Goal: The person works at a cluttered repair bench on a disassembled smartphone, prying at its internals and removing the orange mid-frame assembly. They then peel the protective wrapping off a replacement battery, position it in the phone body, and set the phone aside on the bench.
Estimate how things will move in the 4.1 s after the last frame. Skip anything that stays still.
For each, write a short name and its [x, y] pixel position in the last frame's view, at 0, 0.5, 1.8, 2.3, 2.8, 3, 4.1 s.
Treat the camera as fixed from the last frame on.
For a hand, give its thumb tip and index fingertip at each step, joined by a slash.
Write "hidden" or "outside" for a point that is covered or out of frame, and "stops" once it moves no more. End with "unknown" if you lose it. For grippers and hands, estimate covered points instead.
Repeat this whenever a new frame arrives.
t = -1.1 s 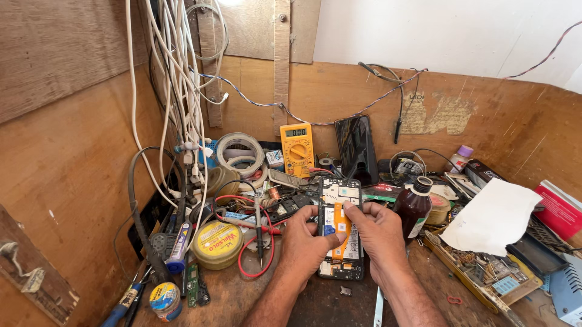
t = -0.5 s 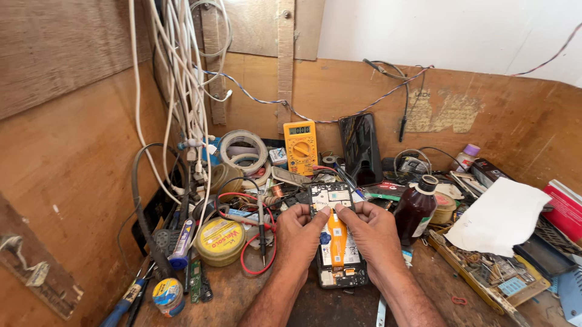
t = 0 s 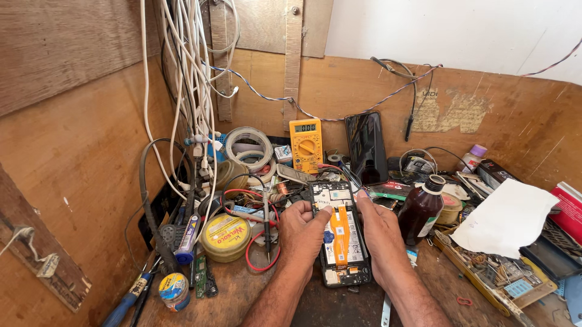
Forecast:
opened smartphone with orange flex cable: [341, 233] [340, 234] [337, 234] [336, 234] [329, 225] [328, 223] [320, 221]
left hand: [328, 209]/[327, 211] [327, 209]/[328, 208] [325, 199]/[327, 210] [339, 233]/[328, 210] [325, 219]/[318, 210] [329, 219]/[327, 209] [313, 211]/[314, 206]
right hand: [362, 194]/[341, 208] [361, 193]/[340, 209] [372, 190]/[345, 211] [373, 188]/[345, 209] [365, 203]/[358, 208] [346, 233]/[352, 214] [366, 261]/[374, 230]

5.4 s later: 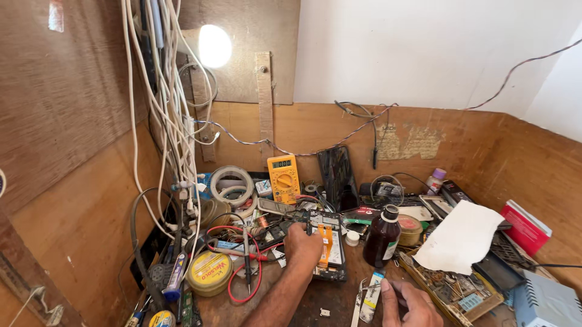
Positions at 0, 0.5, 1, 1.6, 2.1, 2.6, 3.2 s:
opened smartphone with orange flex cable: [326, 245] [317, 226] [337, 242] [359, 230] [457, 171] [421, 201] [418, 201]
left hand: [317, 234]/[306, 228] [305, 203]/[319, 205] [335, 248]/[326, 229] [289, 217]/[307, 230] [301, 244]/[298, 262] [305, 245]/[298, 255] [308, 244]/[300, 252]
right hand: [386, 284]/[390, 283] [379, 281]/[385, 286] [374, 271]/[363, 275] [386, 253]/[378, 249] [484, 180]/[479, 183] [432, 200]/[428, 204] [438, 198]/[453, 221]

